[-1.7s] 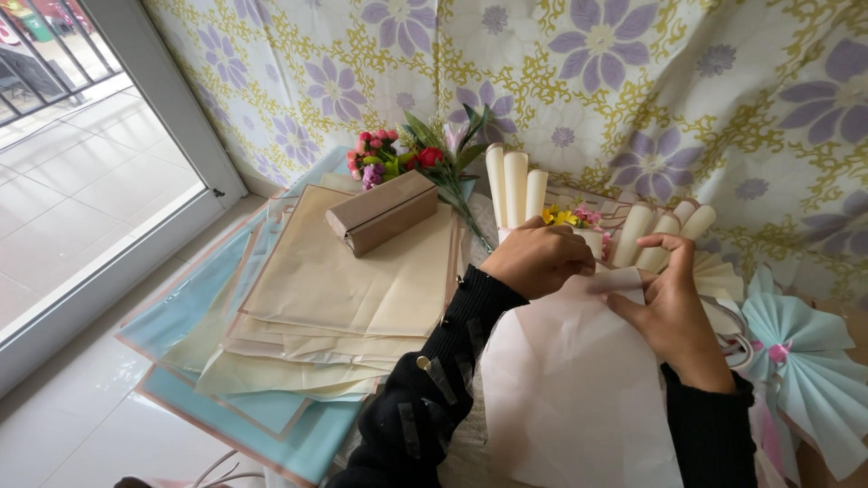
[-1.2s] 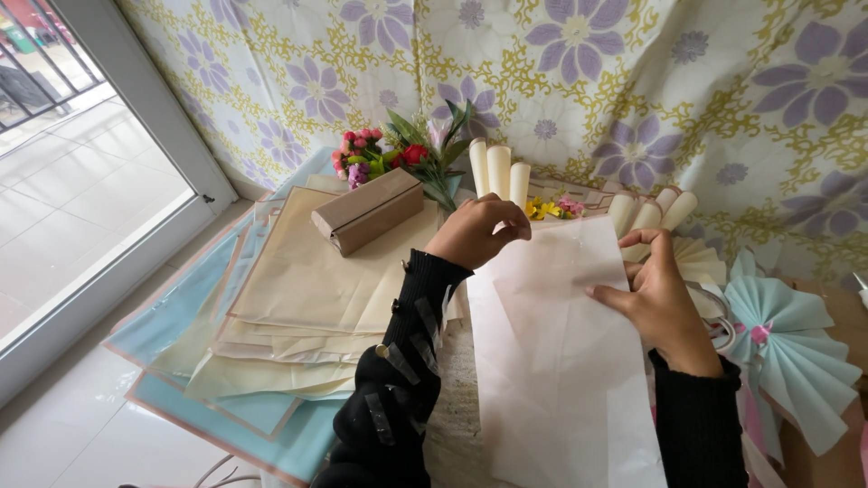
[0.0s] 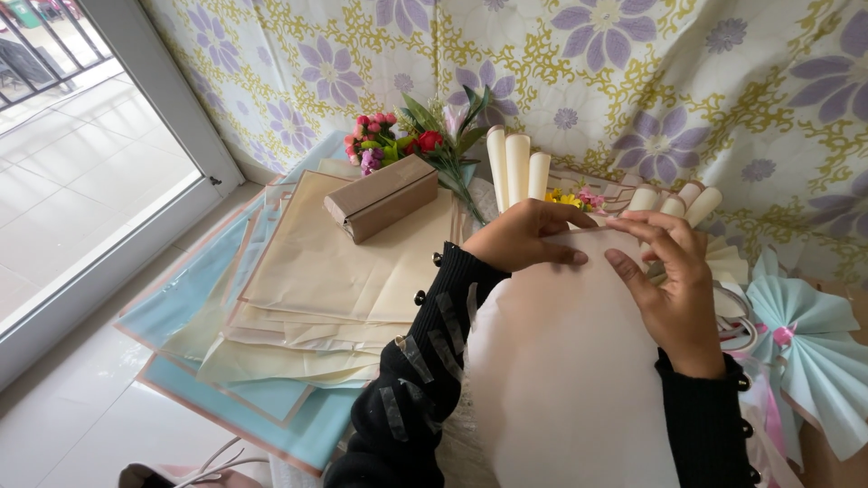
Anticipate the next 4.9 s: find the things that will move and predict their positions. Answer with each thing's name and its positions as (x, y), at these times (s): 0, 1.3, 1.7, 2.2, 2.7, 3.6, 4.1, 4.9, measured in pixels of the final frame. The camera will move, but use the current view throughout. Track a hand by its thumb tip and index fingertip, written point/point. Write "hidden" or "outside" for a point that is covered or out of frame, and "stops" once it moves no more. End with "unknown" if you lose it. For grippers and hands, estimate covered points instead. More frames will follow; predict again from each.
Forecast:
pale pink wrapping paper sheet: (570, 359) (558, 372) (559, 373) (558, 346) (553, 369) (537, 282) (516, 282) (515, 309)
clear tape strip: hidden hidden hidden hidden hidden (639, 263) (546, 291) (571, 257)
left hand: (585, 261)/(595, 233) (604, 258)/(606, 273) (605, 246)/(599, 266) (577, 219)/(570, 238) (601, 237)/(591, 250) (473, 171)/(465, 187) (519, 167)/(522, 185) (545, 186)/(534, 174)
right hand: (608, 255)/(608, 224) (611, 264)/(609, 263) (613, 258)/(606, 258) (609, 262)/(611, 266) (609, 262)/(627, 257) (669, 264)/(683, 275) (551, 300)/(570, 282) (567, 264)/(574, 253)

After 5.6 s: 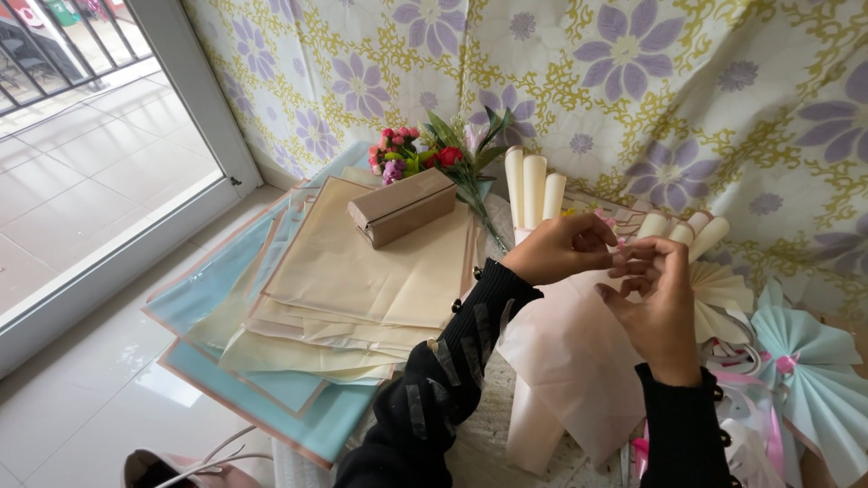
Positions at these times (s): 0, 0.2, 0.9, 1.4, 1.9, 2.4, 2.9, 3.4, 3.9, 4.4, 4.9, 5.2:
clear tape strip: (614, 258) (611, 270) (601, 268) (529, 314) (515, 314) (505, 309) (507, 312) (523, 313) (539, 314) (510, 325) stops
left hand: (615, 260)/(613, 246) (611, 278)/(616, 261) (600, 239)/(595, 219) (544, 186)/(541, 186) (545, 185)/(541, 187) (523, 179)/(524, 182) (526, 178)/(529, 185) (517, 174)/(517, 181) (506, 171)/(512, 172) (517, 173)/(524, 175) (522, 178)/(522, 185) (526, 179)/(526, 185)
right hand: (597, 286)/(640, 244) (600, 286)/(642, 246) (614, 277)/(662, 250) (531, 333)/(547, 297) (522, 327)/(523, 306) (511, 324)/(517, 305) (514, 320)/(524, 297) (531, 325)/(538, 288) (546, 318)/(574, 259) (512, 337)/(526, 269) (526, 346)/(528, 277) (519, 330)/(529, 276)

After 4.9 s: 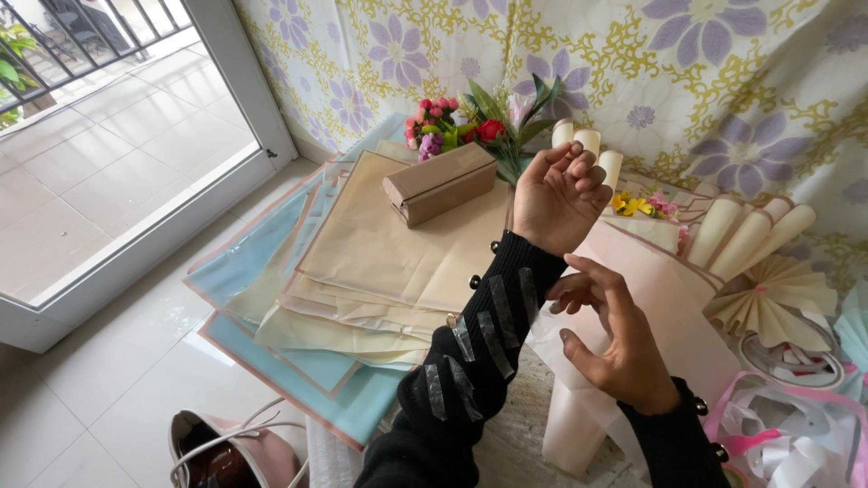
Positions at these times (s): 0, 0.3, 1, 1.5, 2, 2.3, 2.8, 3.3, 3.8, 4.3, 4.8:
clear tape strip: (550, 310) (552, 309) (556, 302) (561, 301) (565, 300) (568, 299) (559, 298) (542, 312) (545, 309) (540, 313) (536, 317)
left hand: (570, 149)/(570, 157) (574, 150)/(574, 158) (569, 146)/(568, 157) (563, 145)/(562, 155) (579, 144)/(586, 148) (575, 140)/(582, 144) (572, 144)/(570, 152) (564, 142)/(564, 152) stops
right hand: (563, 334)/(570, 260) (557, 316)/(572, 259) (555, 323)/(568, 268) (563, 331)/(574, 279) (582, 283)/(618, 237) (557, 308)/(594, 242) (553, 322)/(578, 266) (541, 320)/(569, 280) (549, 315)/(584, 273) (545, 301)/(561, 280) (528, 302)/(548, 308)

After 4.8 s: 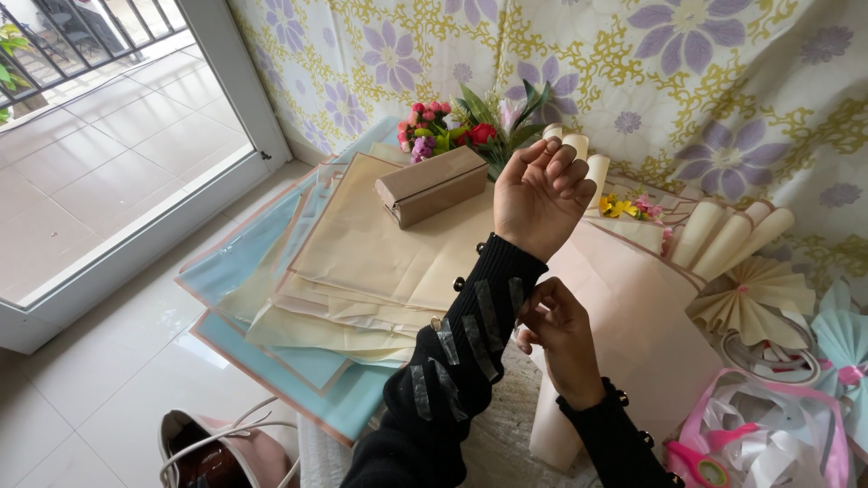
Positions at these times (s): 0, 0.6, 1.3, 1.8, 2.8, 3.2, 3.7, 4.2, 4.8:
pale pink wrapping paper sheet: (627, 332) (627, 332) (659, 299) (644, 296) (626, 258) (623, 257) (614, 273) (654, 285) (672, 262)
left hand: (546, 146)/(546, 157) (503, 132)/(504, 141) (597, 219)/(580, 223) (608, 259)/(597, 226) (539, 214)/(530, 197) (534, 214)/(519, 197) (546, 230)/(538, 199) (608, 258)/(581, 207) (610, 187)/(574, 208)
right hand: (514, 308)/(534, 314) (492, 340)/(509, 304) (689, 282)/(683, 266) (691, 278)/(690, 267) (747, 270)/(733, 264) (736, 273)/(737, 268) (670, 291)/(748, 278) (682, 278)/(730, 267) (705, 265)/(708, 259)

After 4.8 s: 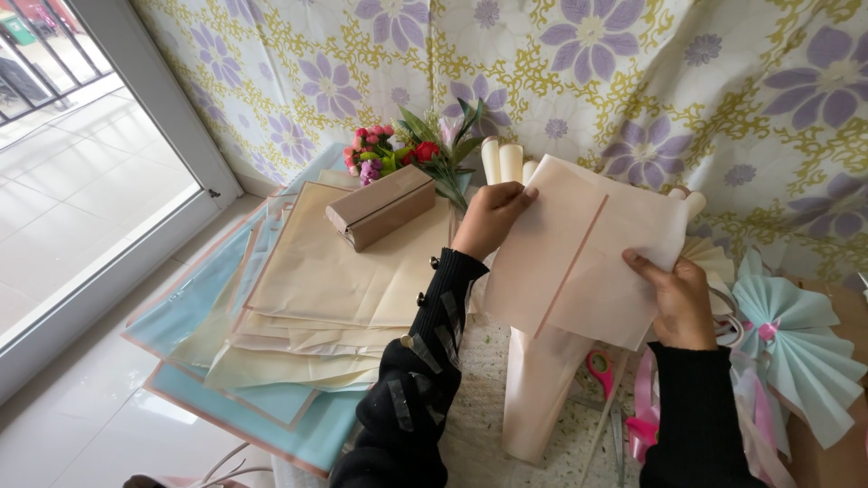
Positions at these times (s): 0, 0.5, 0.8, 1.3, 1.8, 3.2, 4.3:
pale pink wrapping paper sheet: (586, 253) (605, 253) (607, 237) (610, 239) (626, 240) (581, 196) (618, 217)
left hand: (535, 191)/(506, 214) (565, 236)/(565, 189) (554, 202)/(504, 217) (572, 205)/(558, 224) (579, 252)/(575, 228) (592, 201)/(579, 203) (620, 223)/(603, 224)
right hand: (627, 252)/(631, 246) (640, 249)/(647, 245) (631, 252)/(645, 247) (610, 258)/(671, 227) (621, 260)/(686, 247) (616, 252)/(625, 224) (627, 239)/(639, 223)

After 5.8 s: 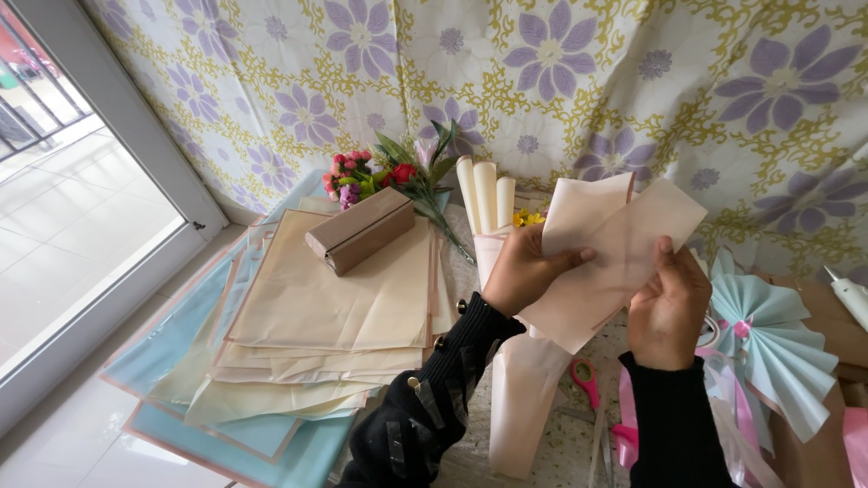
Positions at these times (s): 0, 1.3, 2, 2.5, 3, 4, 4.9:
pale pink wrapping paper sheet: (608, 251) (606, 235) (573, 218) (572, 209) (545, 205) (627, 257) (627, 259)
clear tape strip: hidden hidden hidden (477, 338) (553, 353) (611, 264) (599, 267)
left hand: (596, 256)/(583, 253) (571, 269)/(572, 249) (555, 226)/(554, 235) (555, 225)/(516, 240) (527, 213)/(496, 236) (597, 275)/(569, 278) (595, 275)/(567, 277)
right hand: (663, 228)/(655, 220) (617, 241)/(620, 238) (489, 331)/(480, 315) (481, 334)/(490, 319) (586, 330)/(589, 324) (633, 250)/(645, 255) (608, 249)/(641, 249)

